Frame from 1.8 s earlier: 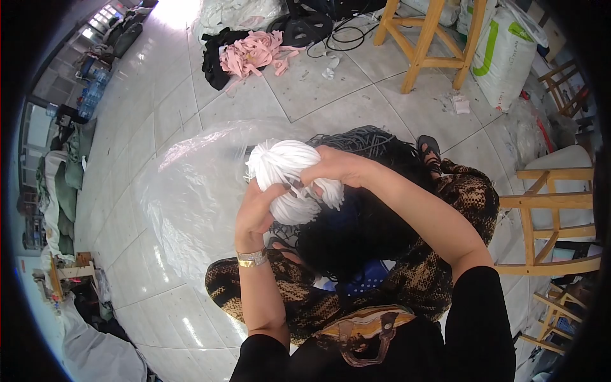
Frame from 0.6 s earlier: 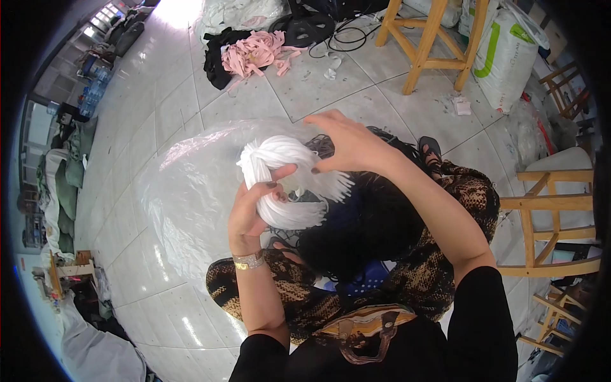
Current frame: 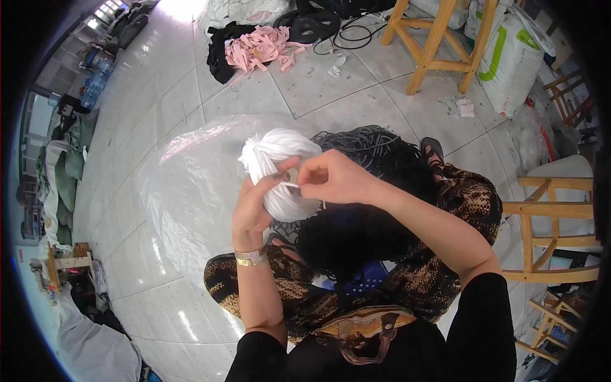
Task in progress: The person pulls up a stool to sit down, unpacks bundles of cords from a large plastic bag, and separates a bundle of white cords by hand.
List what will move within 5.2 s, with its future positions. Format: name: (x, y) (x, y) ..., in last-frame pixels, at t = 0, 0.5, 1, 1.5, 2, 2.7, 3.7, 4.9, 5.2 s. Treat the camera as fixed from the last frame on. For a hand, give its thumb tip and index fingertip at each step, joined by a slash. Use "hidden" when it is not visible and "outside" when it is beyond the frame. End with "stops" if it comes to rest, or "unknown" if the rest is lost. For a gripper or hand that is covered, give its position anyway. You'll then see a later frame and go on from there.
bundle of white cords: (277, 167) (281, 166) (282, 164) (284, 164) stops
left hand: (277, 181)/(287, 158) (283, 180)/(292, 157) (286, 177)/(295, 153) (281, 181)/(291, 159) (285, 181)/(292, 157) (284, 182)/(291, 149) (280, 182)/(286, 150) (282, 181)/(290, 153) (291, 181)/(296, 156)
right hand: (304, 191)/(305, 190) (304, 184)/(297, 182) (297, 188)/(291, 177) (298, 178)/(290, 172) (302, 173)/(296, 170) (301, 178)/(294, 173) (302, 183)/(294, 172) (299, 183)/(296, 178) (302, 176)/(301, 173)

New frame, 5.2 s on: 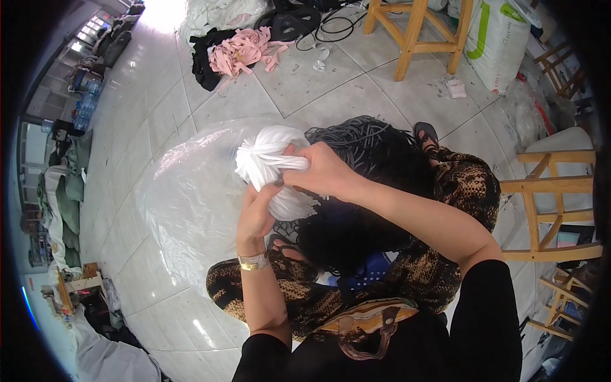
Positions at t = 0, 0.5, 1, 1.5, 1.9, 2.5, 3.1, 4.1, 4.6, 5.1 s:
left hand: (276, 183)/(280, 157) (267, 187)/(273, 156) (267, 190)/(269, 151) (270, 188)/(271, 149) (265, 190)/(269, 160) (265, 190)/(270, 159) unknown
right hand: (286, 178)/(287, 174) (286, 179)/(278, 176) (292, 179)/(282, 177) (291, 190)/(291, 189) (291, 181)/(279, 173) (291, 176)/(282, 173) (293, 177)/(284, 174) (288, 184)/(285, 181) (292, 189)/(286, 184) (288, 191)/(284, 185)

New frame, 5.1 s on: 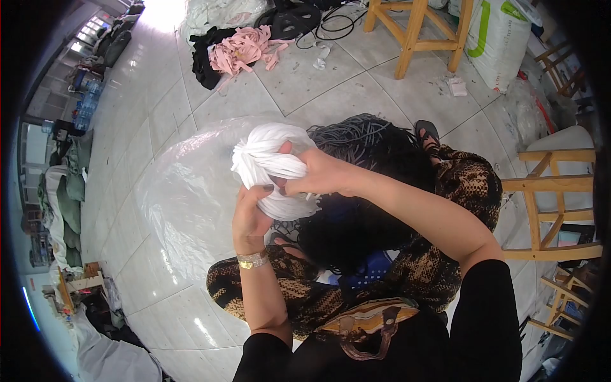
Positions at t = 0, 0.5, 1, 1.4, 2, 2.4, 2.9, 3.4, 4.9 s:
right hand: (288, 189)/(284, 183) (288, 179)/(282, 176) (287, 175)/(284, 176) (287, 191)/(285, 185) (288, 186)/(286, 180) (287, 186)/(281, 179) (290, 174)/(284, 175) (290, 184)/(288, 181) (288, 180)/(289, 183)

